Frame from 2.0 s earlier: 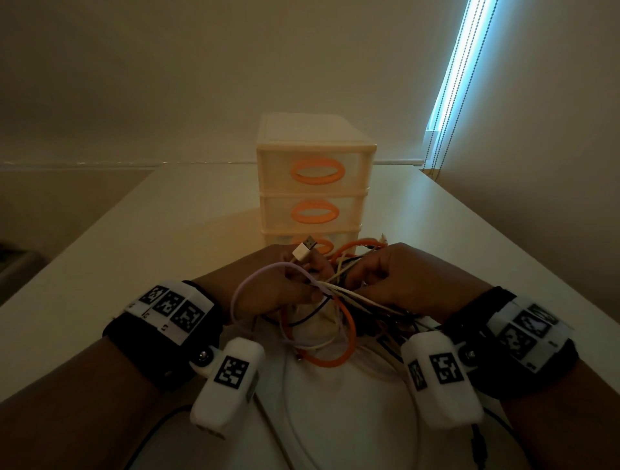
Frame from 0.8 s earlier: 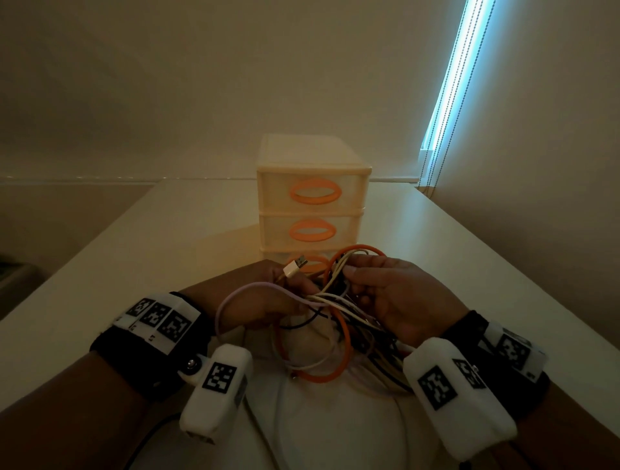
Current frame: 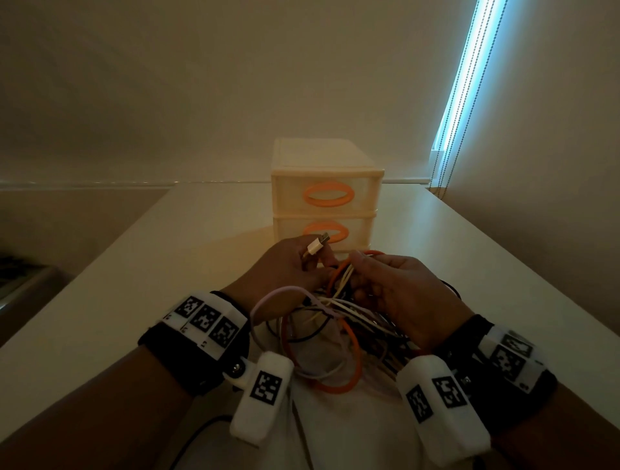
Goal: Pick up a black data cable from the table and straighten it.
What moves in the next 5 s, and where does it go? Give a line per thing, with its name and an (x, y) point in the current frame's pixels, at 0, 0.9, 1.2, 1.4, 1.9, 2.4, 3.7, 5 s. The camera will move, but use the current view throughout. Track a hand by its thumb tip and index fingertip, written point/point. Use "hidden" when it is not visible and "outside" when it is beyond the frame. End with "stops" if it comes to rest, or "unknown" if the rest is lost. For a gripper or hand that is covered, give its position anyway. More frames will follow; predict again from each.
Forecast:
black data cable: hidden (295, 181) (305, 184) (316, 175) (327, 174) (266, 174) (308, 208) (307, 214)
beige cable with white USB plug: (316, 247) (271, 300) (252, 286) (239, 248) (253, 274) (243, 252) (244, 259) (290, 216)
tangled bundle of multicolored cables: (339, 329) (309, 322) (303, 313) (307, 294) (307, 300) (316, 300) (316, 300) (333, 330)
left hand: (332, 268)/(330, 268) (298, 205)/(300, 218) (255, 166)/(285, 193) (168, 55)/(244, 110) (278, 132)/(318, 169) (220, 101)/(263, 131) (273, 122)/(263, 156) (307, 218)/(311, 258)
right hand: (353, 260)/(341, 273) (297, 209)/(301, 189) (315, 193)/(295, 193) (337, 170)/(315, 187) (328, 192)/(305, 191) (312, 228)/(302, 244) (341, 202)/(335, 221) (347, 267)/(340, 255)

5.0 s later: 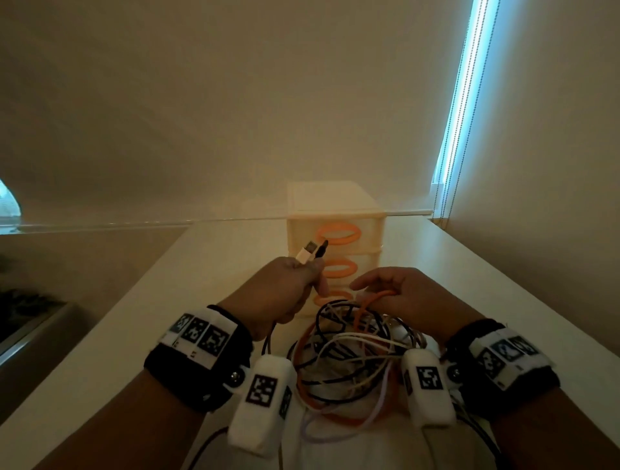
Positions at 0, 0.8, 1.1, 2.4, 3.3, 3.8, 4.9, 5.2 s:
black data cable: (321, 253) (336, 271) (328, 255) (343, 300) (333, 258) (345, 281) (329, 259) (331, 257)
beige cable with white USB plug: (305, 255) (319, 266) (285, 336) (331, 287) (290, 363) (328, 272) (301, 370) (317, 369)
tangled bundle of multicolored cables: (351, 359) (352, 360) (358, 356) (355, 356) (358, 348) (360, 350) (382, 345) (358, 347)
left hand: (321, 256)/(325, 293) (342, 286)/(341, 294) (303, 250)/(304, 258) (340, 297)/(356, 293) (298, 246)/(302, 254) (341, 277)/(359, 261) (295, 238)/(301, 242) (299, 239)/(305, 244)
right hand: (358, 301)/(352, 289) (359, 293)/(355, 266) (367, 296)/(371, 304) (358, 316)/(359, 309) (357, 316)/(356, 306) (355, 293)/(357, 291) (388, 276)/(405, 271) (361, 318)/(357, 322)

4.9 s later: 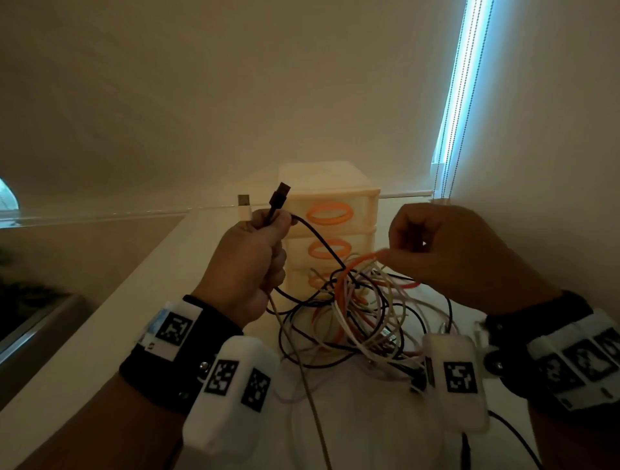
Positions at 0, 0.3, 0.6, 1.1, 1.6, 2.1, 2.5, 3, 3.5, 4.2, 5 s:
black data cable: (320, 237) (322, 235) (329, 231) (326, 195) (323, 209) (392, 168) (392, 187) (350, 216) (349, 204) (407, 267) (262, 193)
beige cable with white USB plug: (294, 349) (309, 348) (320, 353) (298, 362) (312, 407) (276, 344) (302, 385) (291, 372) (288, 374) (283, 391) (269, 300)
tangled bundle of multicolored cables: (358, 315) (345, 317) (342, 312) (349, 297) (355, 299) (350, 283) (347, 288) (337, 286) (339, 283) (349, 315) (326, 334)
left hand: (284, 217)/(290, 221) (289, 218)/(294, 223) (301, 216)/(309, 219) (283, 218)/(278, 221) (353, 274)/(352, 283) (316, 253)/(319, 271) (315, 256)/(318, 280) (312, 258)/(316, 272) (304, 254)/(304, 269) (300, 247)/(304, 267) (258, 201)/(286, 211)
right hand: (379, 252)/(396, 247) (352, 296)/(349, 300) (345, 275)/(344, 263) (374, 239)/(363, 246) (374, 224)/(366, 225) (448, 136)/(457, 135) (377, 226)/(390, 214) (348, 266)/(350, 260) (358, 239)/(362, 240) (407, 232)/(410, 254) (270, 255)/(275, 229)

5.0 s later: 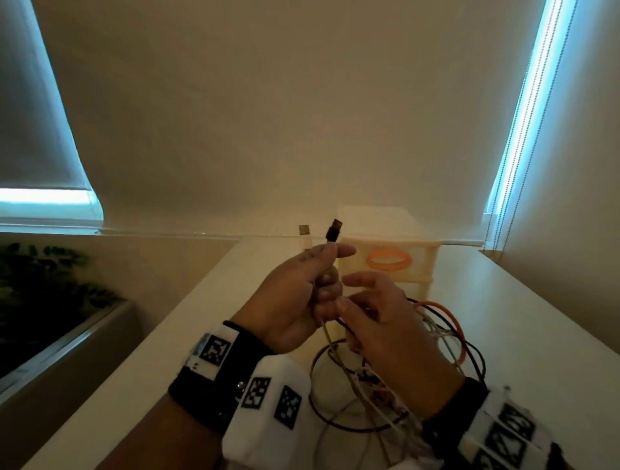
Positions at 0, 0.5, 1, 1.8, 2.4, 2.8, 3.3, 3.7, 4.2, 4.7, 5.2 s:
black data cable: (332, 237) (351, 281) (373, 259) (339, 304) (334, 307) (327, 307) (367, 349) (347, 311) (325, 310) (368, 347) (338, 321)
beige cable with white USB plug: (329, 339) (321, 350) (303, 354) (287, 346) (308, 351) (300, 358) (334, 370) (322, 373) (308, 372) (338, 384) (321, 380)
tangled bundle of multicolored cables: (387, 383) (392, 368) (390, 358) (406, 377) (432, 400) stops
left hand: (329, 245)/(352, 255) (289, 237)/(316, 253) (308, 254)/(336, 272) (287, 229)/(307, 263) (289, 244)/(300, 265) (282, 243)/(291, 263) (370, 288)/(362, 334) (304, 253)/(311, 284) (290, 248)/(291, 271) (361, 280)/(364, 325) (297, 256)/(305, 284)
right hand: (337, 296)/(343, 272) (373, 292)/(365, 297) (393, 273)/(383, 279) (395, 289)/(397, 307) (362, 323)/(363, 336) (380, 321)/(378, 337) (399, 284)/(404, 303) (374, 320)/(377, 332) (380, 330)/(379, 346) (390, 298)/(382, 299) (364, 341)/(357, 350)

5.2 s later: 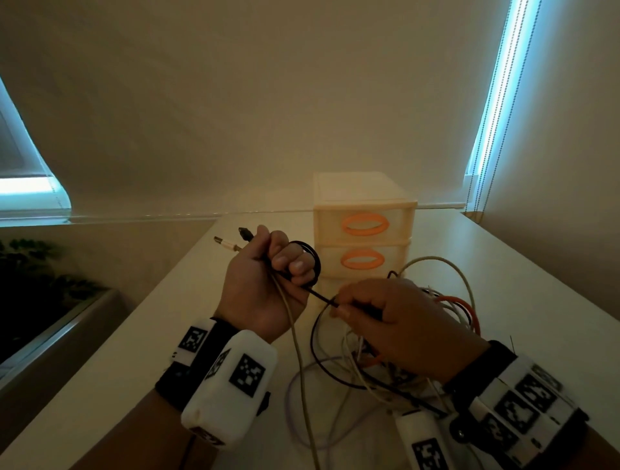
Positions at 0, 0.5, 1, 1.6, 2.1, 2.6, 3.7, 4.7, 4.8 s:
black data cable: (312, 289) (300, 283) (319, 274) (308, 292) (344, 314) (314, 289) hidden hidden hidden
beige cable with white USB plug: (297, 349) (288, 350) (309, 356) (298, 356) (291, 364) (302, 351) hidden hidden hidden
left hand: (267, 227)/(275, 254) (259, 220)/(262, 246) (287, 223)/(305, 256) (268, 224)/(271, 253) (329, 251)/(319, 296) (265, 226)/(277, 255) unknown
right hand: (339, 307)/(333, 317) (355, 299)/(348, 310) (334, 303)/(324, 311) (356, 291)/(374, 309) (362, 276)/(371, 289) (336, 304)/(340, 317) unknown

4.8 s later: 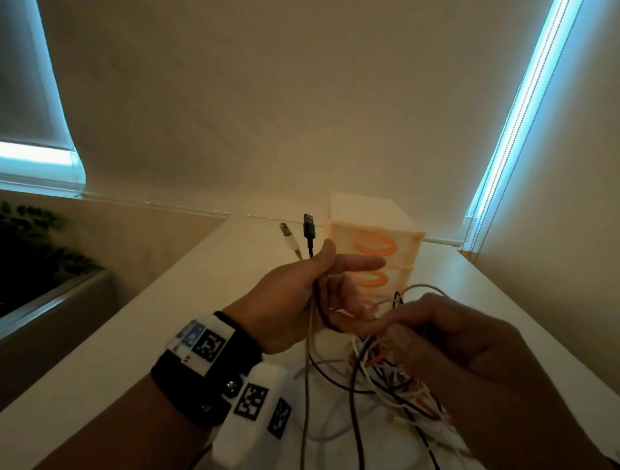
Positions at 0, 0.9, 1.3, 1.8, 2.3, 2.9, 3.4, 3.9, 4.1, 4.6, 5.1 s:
black data cable: hidden hidden hidden hidden hidden (332, 350) (314, 265) (286, 312) hidden hidden hidden
beige cable with white USB plug: hidden hidden hidden hidden hidden (308, 288) (329, 359) (282, 314) hidden hidden hidden

